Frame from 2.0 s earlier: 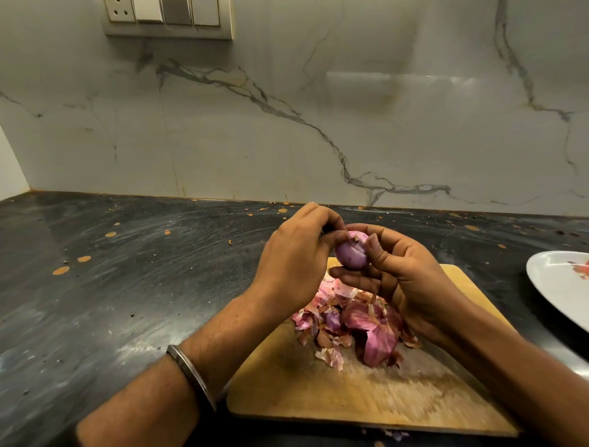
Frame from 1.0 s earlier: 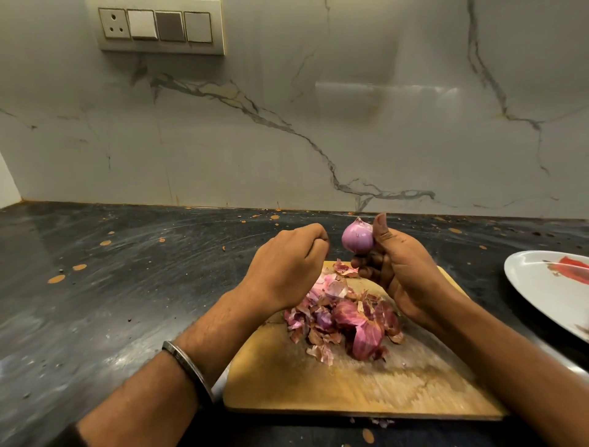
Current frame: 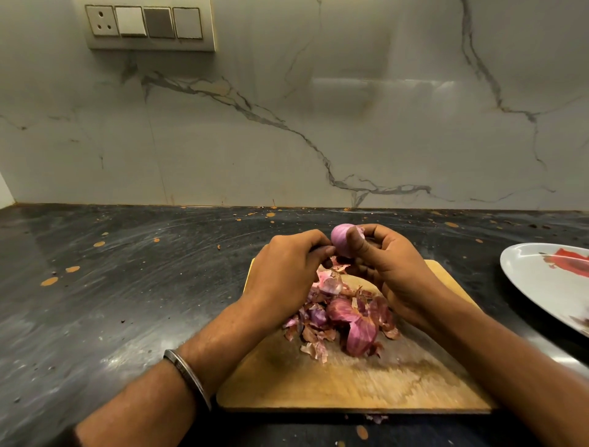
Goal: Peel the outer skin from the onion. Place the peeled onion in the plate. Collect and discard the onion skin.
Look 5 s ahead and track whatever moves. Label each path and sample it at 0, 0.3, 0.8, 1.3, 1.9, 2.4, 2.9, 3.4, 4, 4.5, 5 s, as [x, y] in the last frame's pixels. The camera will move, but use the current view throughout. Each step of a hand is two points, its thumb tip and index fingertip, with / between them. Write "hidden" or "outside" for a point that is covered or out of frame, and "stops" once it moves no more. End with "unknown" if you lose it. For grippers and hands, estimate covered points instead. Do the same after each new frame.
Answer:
small purple onion: [345, 239] [345, 236] [344, 236] [343, 234] [344, 238] [346, 240] [514, 261] outside [588, 295] stops
pile of pink onion skins: [338, 317] [338, 317] [338, 317] [338, 317] [338, 317] [338, 317] [338, 317] [338, 317] [338, 317] [338, 317] [356, 320]
left hand: [333, 246]/[335, 249] [326, 240]/[331, 248] [326, 249]/[329, 247] [327, 250]/[334, 256] [321, 244]/[324, 241] [347, 258]/[333, 230] [513, 281]/[489, 251] outside [571, 296]/[556, 283] [557, 299]/[535, 269] [402, 399]/[350, 282]
right hand: [351, 236]/[344, 230] [350, 238]/[344, 227] [347, 243]/[340, 219] [354, 236]/[342, 221] [353, 236]/[342, 222] [347, 249]/[347, 226] [510, 265]/[506, 243] outside outside [568, 279]/[553, 247] [381, 343]/[384, 292]

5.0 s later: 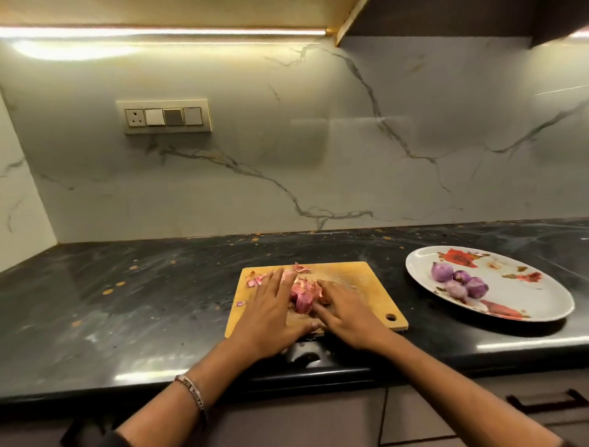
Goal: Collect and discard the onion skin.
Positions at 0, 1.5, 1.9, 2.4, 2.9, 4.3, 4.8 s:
pile of pink onion skins: [302, 294] [311, 307] [313, 315] [306, 317] [315, 322] stops
left hand: [317, 322]/[295, 270] [310, 318]/[311, 285] [322, 329]/[317, 289] [316, 330]/[310, 294] [277, 272]/[274, 264] [323, 292]/[333, 287] [298, 280]/[301, 276]
right hand: [313, 302]/[318, 277] [312, 316]/[305, 286] [310, 298]/[309, 275] [311, 309]/[307, 286] [337, 274]/[330, 275] [344, 289]/[347, 276] [311, 256]/[312, 255]

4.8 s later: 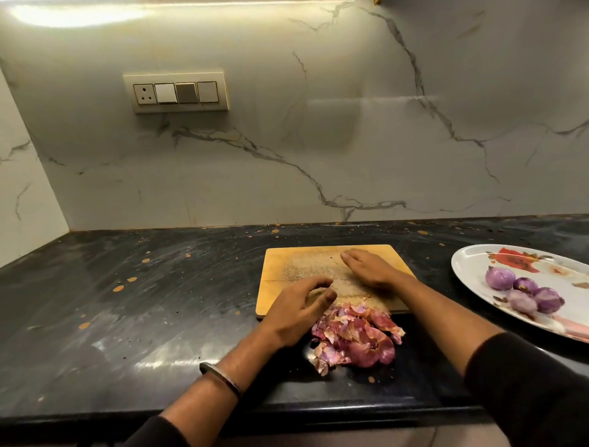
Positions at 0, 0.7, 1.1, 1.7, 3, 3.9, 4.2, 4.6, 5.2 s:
wooden cutting board: [338, 277] [338, 277] [338, 277] [338, 277] [340, 280] [341, 242] [341, 227] stops
left hand: [335, 289]/[334, 280] [323, 278]/[321, 266] [320, 278]/[311, 252] [313, 276]/[309, 252] [275, 267]/[264, 273] [267, 229]/[257, 219] [266, 222]/[261, 211] [265, 243]/[268, 231] [265, 241]/[271, 236]
right hand: [342, 255]/[342, 252] [352, 284]/[338, 282] [345, 257]/[340, 259] [354, 276]/[327, 279] [405, 267]/[406, 272] [414, 215]/[414, 214] [421, 213]/[420, 206] [416, 239]/[411, 232] [416, 239]/[411, 238]

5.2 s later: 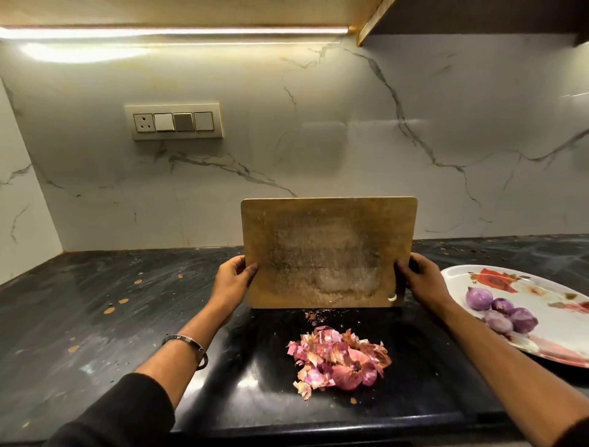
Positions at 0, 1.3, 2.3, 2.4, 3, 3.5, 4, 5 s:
pile of pink onion skins: [337, 360] [337, 360] [337, 360] [337, 360] [337, 360] [337, 360] [337, 360] [335, 338]
wooden cutting board: [328, 253] [327, 250] [320, 259] [319, 260] [315, 265] stops
left hand: [254, 264]/[260, 259] [253, 261]/[259, 257] [266, 256]/[259, 259] [265, 257]/[258, 260] [265, 260]/[260, 267] [318, 289]/[319, 299] [302, 312]/[297, 306] [331, 316]/[336, 323]
right hand: [398, 261]/[394, 260] [398, 259]/[391, 260] [376, 256]/[377, 255] [376, 258]/[376, 256] [367, 263]/[370, 260] [342, 285]/[338, 295] [377, 300]/[367, 304] [342, 319]/[339, 314]

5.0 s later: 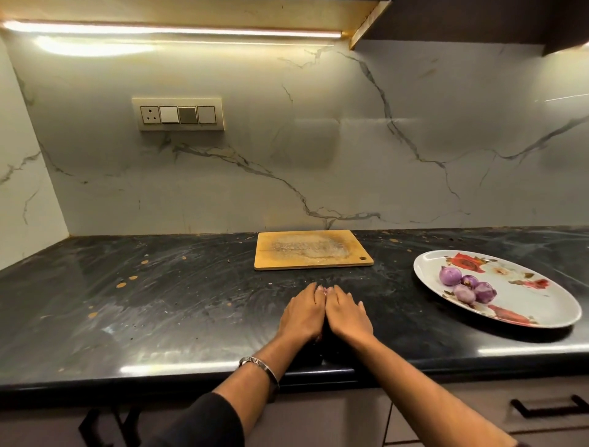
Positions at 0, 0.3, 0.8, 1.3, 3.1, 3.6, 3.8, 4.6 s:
pile of pink onion skins: [325, 309] [325, 303] [314, 292] [289, 285] outside outside outside outside
left hand: [321, 287]/[326, 295] [322, 281]/[331, 282] [313, 281]/[323, 276] [285, 276]/[292, 266] outside outside outside outside
right hand: [331, 290]/[329, 288] [331, 279]/[327, 278] [319, 275]/[304, 277] [291, 270]/[282, 266] outside outside outside outside

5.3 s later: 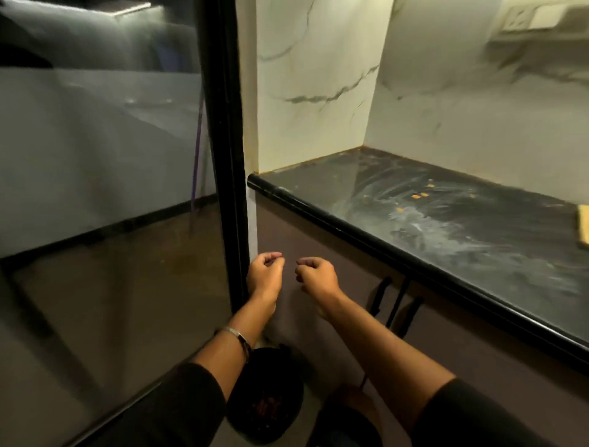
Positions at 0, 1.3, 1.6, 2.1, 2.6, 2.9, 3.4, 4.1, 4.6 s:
left hand: [280, 261]/[280, 257] outside outside outside outside outside outside outside outside
right hand: [299, 271]/[296, 265] outside outside outside outside outside outside outside outside

